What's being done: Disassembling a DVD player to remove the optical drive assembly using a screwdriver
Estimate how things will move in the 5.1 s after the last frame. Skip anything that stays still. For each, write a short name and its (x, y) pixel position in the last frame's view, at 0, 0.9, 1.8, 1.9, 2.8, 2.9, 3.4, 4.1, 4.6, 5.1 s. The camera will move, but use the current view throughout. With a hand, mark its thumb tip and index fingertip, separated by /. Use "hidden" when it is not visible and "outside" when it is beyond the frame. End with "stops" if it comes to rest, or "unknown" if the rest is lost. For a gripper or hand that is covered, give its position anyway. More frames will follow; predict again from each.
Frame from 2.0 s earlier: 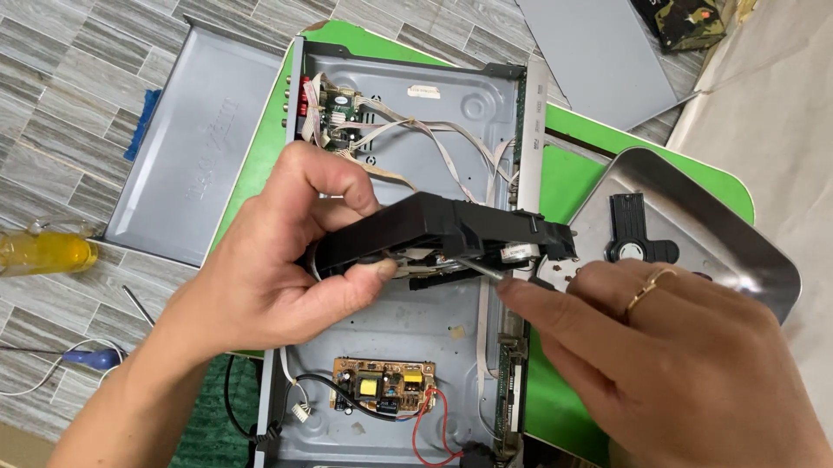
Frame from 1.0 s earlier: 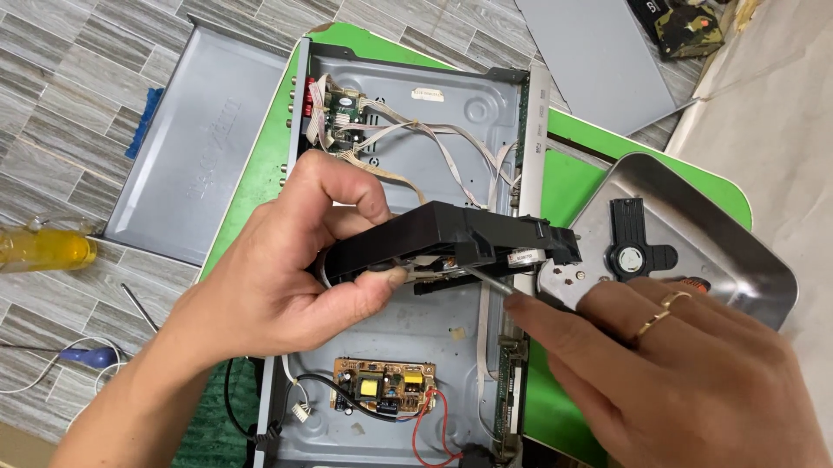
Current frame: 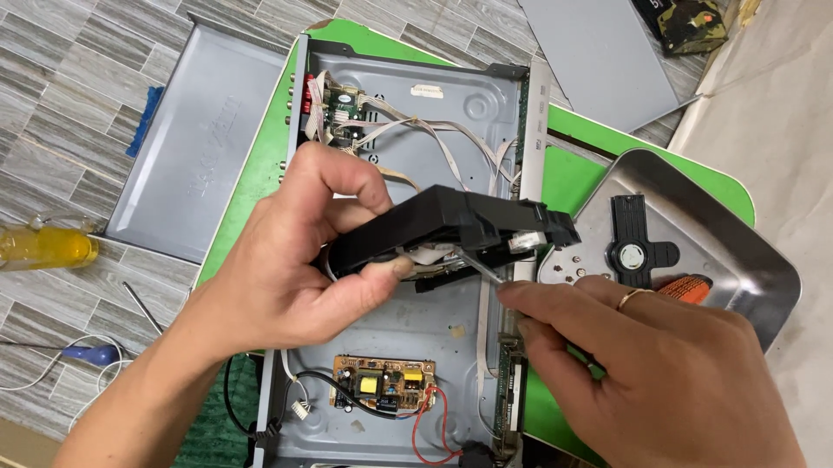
black optical drive assembly: (445, 237) (440, 234) (379, 231) (381, 234) (399, 208) (429, 215) (567, 260) (498, 239) (442, 217) (424, 205)
black-handled flathead screwdriver: (536, 312) (534, 301) (570, 202) (575, 168) (569, 121) (611, 117) outside (660, 59) (600, 248) (464, 327)
left hand: (402, 261)/(373, 210) (399, 256)/(370, 206) (314, 224)/(287, 196) (303, 230)/(276, 206) (333, 302)/(331, 256) (352, 312)/(342, 255) (282, 249)/(254, 150) (398, 254)/(423, 197) (369, 240)/(378, 187) (357, 228)/(373, 185)
right hand: (542, 314)/(516, 291) (538, 306)/(511, 286) (574, 213)/(548, 156) (562, 190)/(560, 128) (522, 154)/(561, 85) (563, 144)/(607, 72) (791, 73)/(729, 64) (600, 100)/(589, 74) (558, 172)/(536, 160) (435, 279)/(486, 296)

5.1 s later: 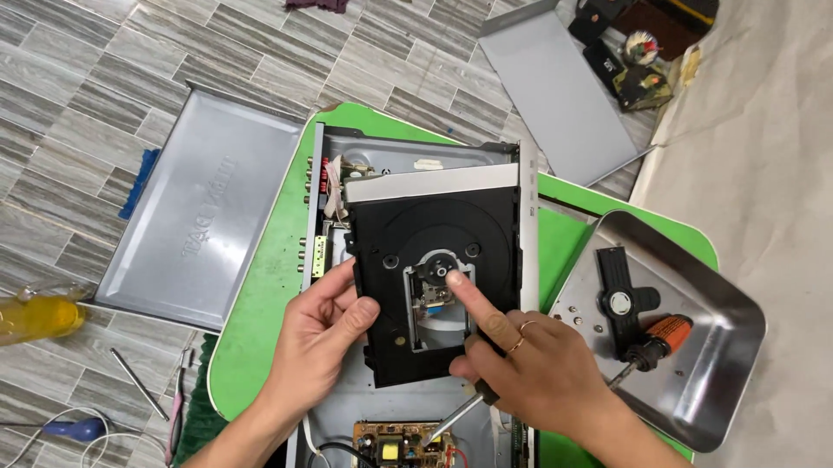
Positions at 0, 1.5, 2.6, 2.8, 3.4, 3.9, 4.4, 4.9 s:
black optical drive assembly: (435, 276) (433, 284) (425, 291) (430, 288) (430, 280) (422, 256) (427, 257) (430, 263)
black-handled flathead screwdriver: (482, 394) (480, 387) (478, 396) (475, 393) (493, 388) (532, 304) (523, 308) (517, 316)
left hand: (375, 302)/(384, 256) (375, 324)/(365, 264) (387, 353)/(359, 288) (383, 343)/(361, 287) (373, 318)/(361, 268) (384, 316)/(380, 261) (398, 330)/(389, 300) (391, 327)/(385, 302)
right hand: (452, 348)/(499, 362) (454, 345)/(456, 318) (455, 352)/(484, 364) (458, 347)/(480, 360) (469, 356)/(480, 349) (490, 305)/(521, 322) (477, 319)/(497, 324) (468, 329)/(486, 323)

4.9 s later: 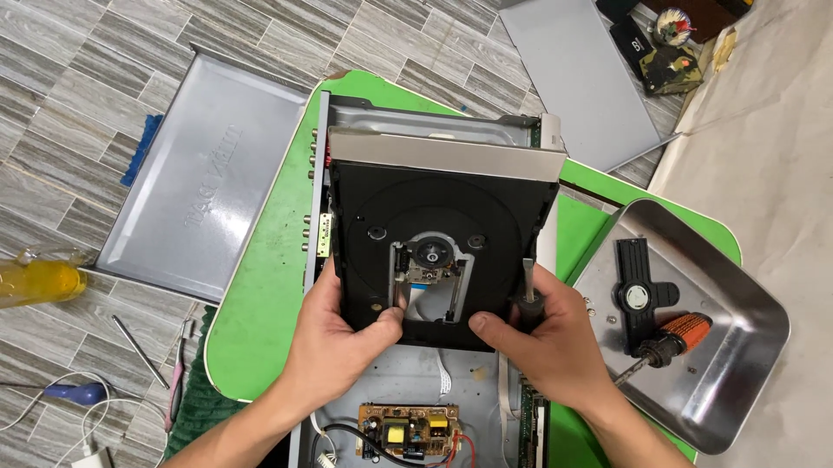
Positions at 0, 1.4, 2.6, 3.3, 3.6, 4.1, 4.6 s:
black optical drive assembly: (439, 244) (424, 279) (422, 278) (418, 286) (406, 288) (406, 283) (402, 275)
black-handled flathead screwdriver: (528, 304) (520, 317) (519, 320) (518, 326) (513, 323) (523, 318) (526, 311)
left hand: (396, 309)/(390, 284) (404, 312)/(382, 259) (403, 311)/(383, 253) (371, 285)/(377, 280) (354, 289)/(356, 293) (367, 291)/(358, 292) (394, 301)/(380, 274)
right hand: (475, 315)/(495, 310) (469, 339)/(498, 348) (466, 336)/(488, 344) (466, 340)/(497, 350) (472, 322)/(514, 334) (535, 327)/(520, 304) (513, 315)/(509, 307)

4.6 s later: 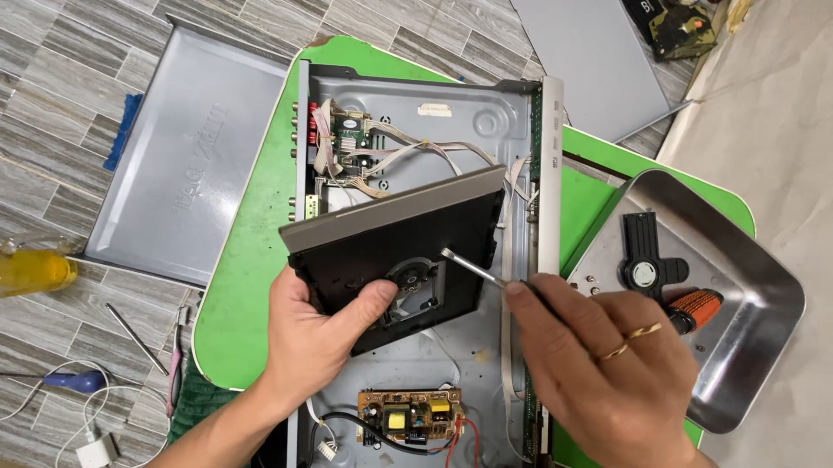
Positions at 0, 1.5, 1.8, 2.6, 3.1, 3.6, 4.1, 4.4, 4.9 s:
black optical drive assembly: (397, 257) (390, 245) (387, 243) (406, 282) (440, 289) (434, 277) (425, 282) (427, 286) (327, 295)
black-handled flathead screwdriver: (531, 294) (538, 280) (665, 280) outside (760, 275) (736, 272) (731, 272) (743, 272) (663, 301)
left hand: (389, 285)/(374, 256) (386, 271)/(365, 247) (363, 271)/(352, 239) (382, 280)/(380, 255) (398, 282)/(406, 265) (392, 290)/(388, 254) (380, 317)/(366, 261) (374, 322)/(373, 269) (374, 359)/(455, 282)
right hand: (517, 297)/(512, 289) (534, 290)/(517, 263) (658, 294)/(658, 255) (795, 282)/(812, 238) (753, 304)/(739, 264) (733, 295)/(715, 262) (718, 293)/(708, 252) (728, 289)/(715, 252) (626, 318)/(642, 297)

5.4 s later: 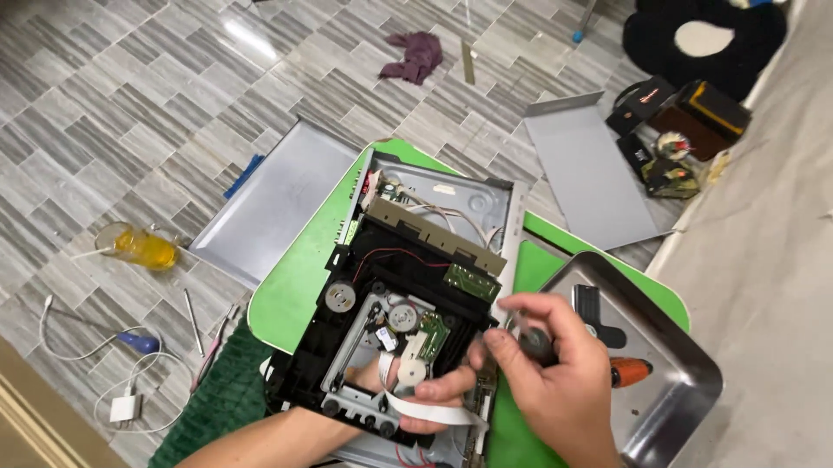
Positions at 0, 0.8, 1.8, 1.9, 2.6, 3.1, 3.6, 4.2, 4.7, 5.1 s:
black optical drive assembly: (388, 325) (398, 357) (429, 295) (440, 282) (421, 256) (425, 250) (411, 250) (418, 255) stops
black-handled flathead screwdriver: (532, 341) (548, 342) (557, 276) (563, 273) (562, 318) (415, 381) (372, 444) (397, 443) (416, 442) (537, 321)
left hand: (395, 373)/(473, 367) (412, 393)/(473, 425) (399, 289)/(444, 293) (356, 281)/(415, 276) (372, 313)/(400, 272) (389, 314)/(403, 270) (388, 313)/(393, 261) (391, 315)/(396, 272) (391, 321)/(392, 269) (396, 326)/(395, 271)
right hand: (494, 333)/(502, 310) (504, 339)/(497, 325) (524, 290)/(549, 311) (530, 280)/(554, 301) (526, 302)/(529, 291) (410, 377)/(408, 372) (364, 412)/(371, 420) (363, 424)/(359, 430) (405, 444)/(398, 417) (504, 318)/(495, 329)

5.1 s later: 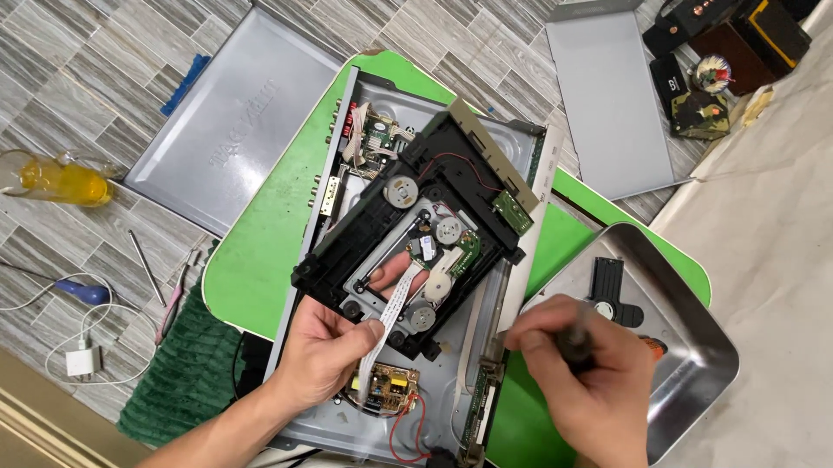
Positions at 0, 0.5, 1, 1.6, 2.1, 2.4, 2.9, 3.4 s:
black optical drive assembly: (414, 234) (420, 239) (425, 244) (448, 293) (447, 303) (435, 310) (413, 304) (432, 317)
black-handled flathead screwdriver: (575, 343) (518, 303) (531, 306) (594, 274) (592, 310) (559, 351) (519, 352) (520, 346)
left hand: (389, 327)/(387, 252) (389, 333)/(384, 253) (381, 333)/(395, 270) (384, 340)/(410, 287) (395, 314)/(408, 304) (386, 305)/(391, 297) (354, 302)/(349, 224) (110, 214)/(69, 217)
right hand: (530, 333)/(518, 346) (482, 296)/(485, 279) (509, 297)/(507, 272) (562, 271)/(560, 255) (537, 310)/(550, 298) (522, 341)/(533, 326) (490, 344)/(501, 333) (492, 334)/(507, 316)

